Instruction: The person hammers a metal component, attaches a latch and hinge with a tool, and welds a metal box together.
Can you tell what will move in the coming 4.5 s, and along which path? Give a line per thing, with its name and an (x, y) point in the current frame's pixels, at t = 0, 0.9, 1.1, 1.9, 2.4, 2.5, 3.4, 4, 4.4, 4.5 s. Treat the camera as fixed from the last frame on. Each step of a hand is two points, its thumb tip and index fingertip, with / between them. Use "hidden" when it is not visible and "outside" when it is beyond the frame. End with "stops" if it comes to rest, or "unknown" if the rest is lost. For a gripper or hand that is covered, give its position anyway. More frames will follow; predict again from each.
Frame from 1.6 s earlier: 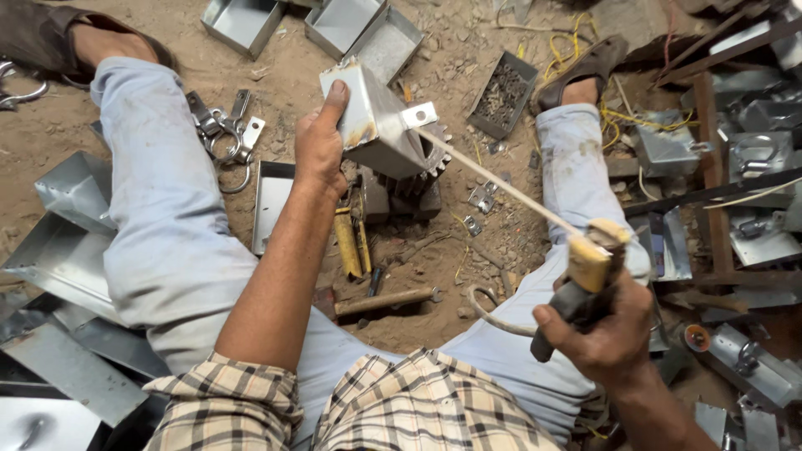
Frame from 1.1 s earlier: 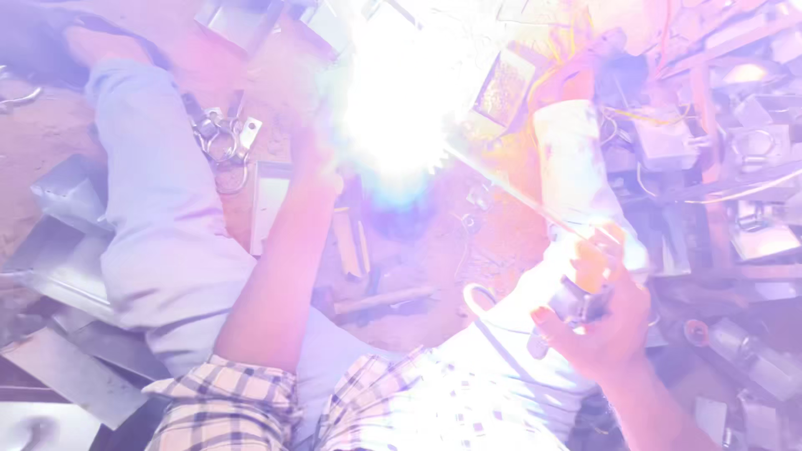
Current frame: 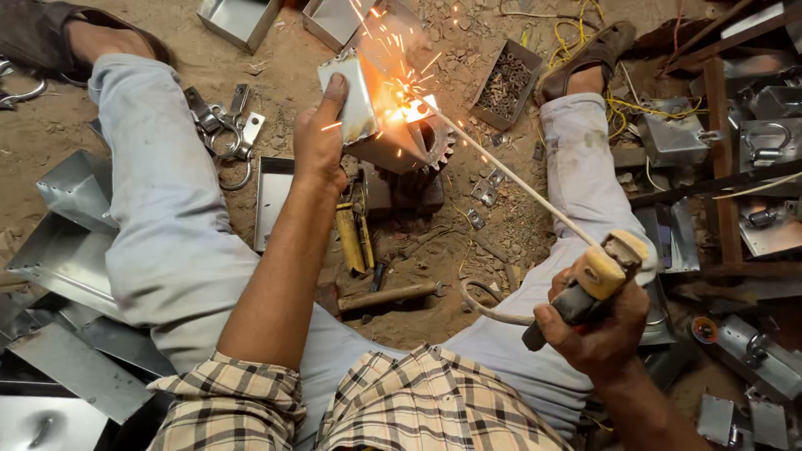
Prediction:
galvanized metal box with latch tab: (372, 115) (372, 113) (370, 114) (377, 115) (376, 113) (375, 114) (370, 118) (358, 146) (345, 149) (346, 151)
yellow and black welding electrode holder with rod: (588, 288) (571, 285) (568, 283) (577, 295) (574, 294) (576, 294) (609, 301) (563, 287) (520, 295) (508, 293)
left hand: (337, 77)/(359, 96) (336, 73)/(355, 87) (334, 72)/(355, 95) (339, 75)/(358, 94) (339, 80)/(364, 91) (339, 80)/(360, 95) (326, 83)/(345, 97) (284, 127)/(322, 122) (298, 152)/(324, 147) (300, 156)/(325, 151)
right hand: (539, 305)/(568, 274) (529, 305)/(559, 268) (529, 304)/(559, 267) (537, 314)/(565, 283) (533, 314)/(568, 272) (535, 315)/(567, 281) (566, 313)/(595, 288) (529, 299)/(541, 275) (494, 307)/(506, 283) (482, 309)/(496, 285)

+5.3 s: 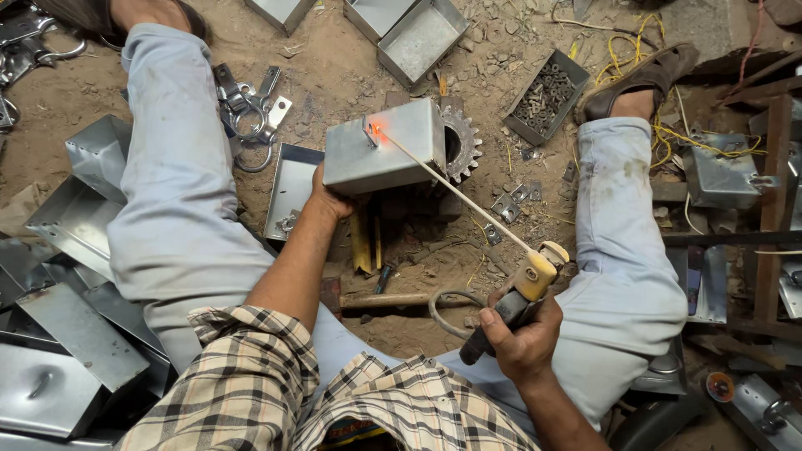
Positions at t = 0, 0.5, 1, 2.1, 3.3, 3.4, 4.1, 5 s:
galvanized metal box with latch tab: (385, 147) (384, 144) (385, 145) (392, 140) (426, 132) (425, 131) (424, 132) (434, 141)
yellow and black welding electrode holder with rod: (515, 302) (513, 302) (540, 302) (540, 304) (553, 295) (550, 294) (577, 301) (617, 323)
left hand: (341, 150)/(363, 152) (331, 147)/(350, 150) (340, 147)/(358, 145) (349, 146)/(372, 152) (361, 160)/(389, 159) (360, 161)/(390, 156) (366, 152)/(392, 152) (356, 140)/(386, 139)
right hand: (487, 315)/(504, 296) (480, 315)/(502, 295) (503, 312)/(523, 290) (510, 316)/(528, 292) (517, 305)/(540, 290) (515, 304)/(538, 289) (532, 305)/(562, 287) (574, 322)/(597, 307)

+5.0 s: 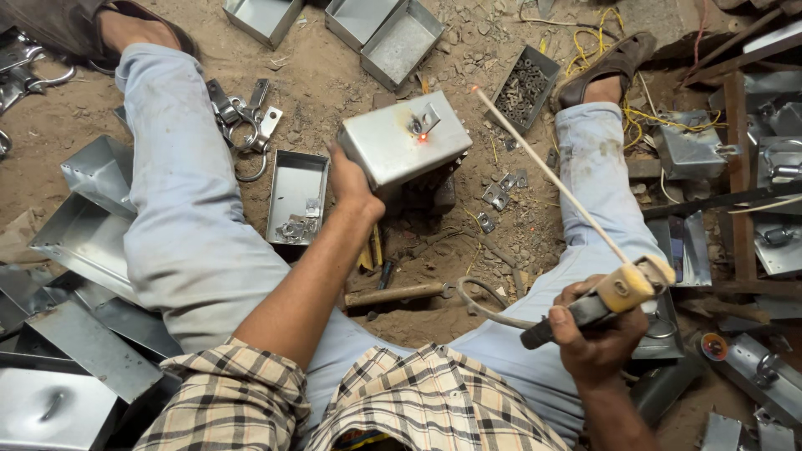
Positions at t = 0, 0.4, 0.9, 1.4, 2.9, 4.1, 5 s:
galvanized metal box with latch tab: (406, 142) (407, 123) (417, 128) (416, 127) (421, 129) (419, 128) (401, 124)
yellow and black welding electrode holder with rod: (598, 303) (616, 324) (589, 317) (586, 318) (581, 322) (608, 300) (555, 269)
left hand: (327, 148)/(359, 144) (340, 123)/(370, 149) (357, 131)/(368, 161) (357, 128)/(367, 155) (362, 130)/(371, 156) (358, 131)/(366, 160) (327, 131)/(360, 160)
right hand: (556, 307)/(577, 289) (576, 332)/(599, 310) (551, 331)/(571, 311) (548, 332)/(572, 312) (542, 334)/(564, 315) (569, 302)/(596, 286) (527, 268)/(545, 264)

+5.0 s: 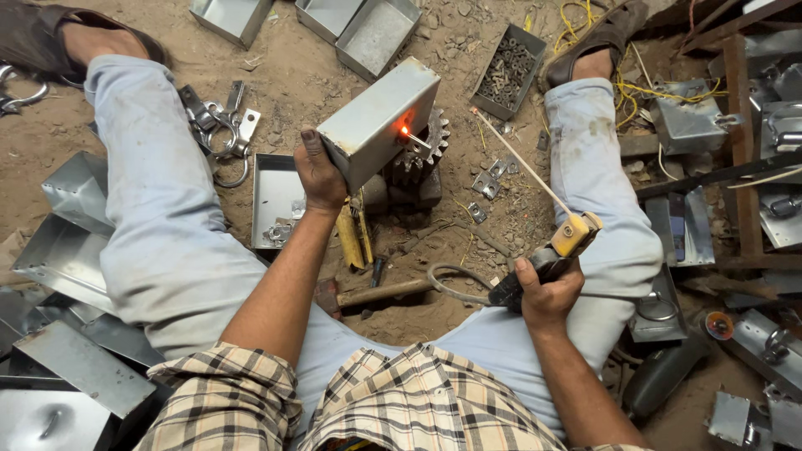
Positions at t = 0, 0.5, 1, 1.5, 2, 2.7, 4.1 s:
galvanized metal box with latch tab: (380, 123) (382, 125) (391, 123) (396, 107) stops
yellow and black welding electrode holder with rod: (548, 259) (546, 257) (543, 257) (558, 219) (536, 167) (536, 182) (545, 166)
left hand: (306, 135)/(344, 161) (295, 117)/(335, 105) (323, 103)/(347, 111) (291, 86)/(310, 95) (228, 131)/(245, 133) (222, 173)/(214, 159) (367, 289)/(323, 273)
right hand: (519, 260)/(538, 254) (516, 259)/(535, 255) (517, 256)/(536, 252) (532, 215)/(550, 208) (514, 163)/(528, 165) (552, 168)/(533, 167) (564, 146)/(548, 158)

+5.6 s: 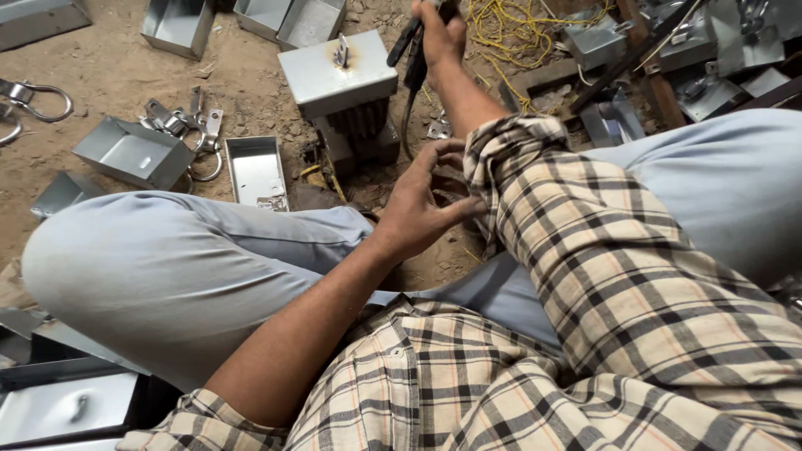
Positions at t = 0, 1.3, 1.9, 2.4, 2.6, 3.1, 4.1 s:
yellow and black welding electrode holder with rod: (422, 30) (483, 27) (484, 34) (514, 62) (504, 74) (493, 68) (531, 46)
left hand: (481, 204)/(464, 157) (573, 138)/(640, 115) (626, 186)/(746, 87) (479, 123)/(491, 104) (413, 82)/(402, 82) (325, 18)/(308, 29) (519, 117)/(506, 87)
right hand: (421, 7)/(429, 15) (465, 26)/(480, 14) (473, 35)/(475, 32) (511, 37)/(510, 47) (507, 46)/(502, 56) (492, 46)/(489, 54) (510, 66)/(517, 38)

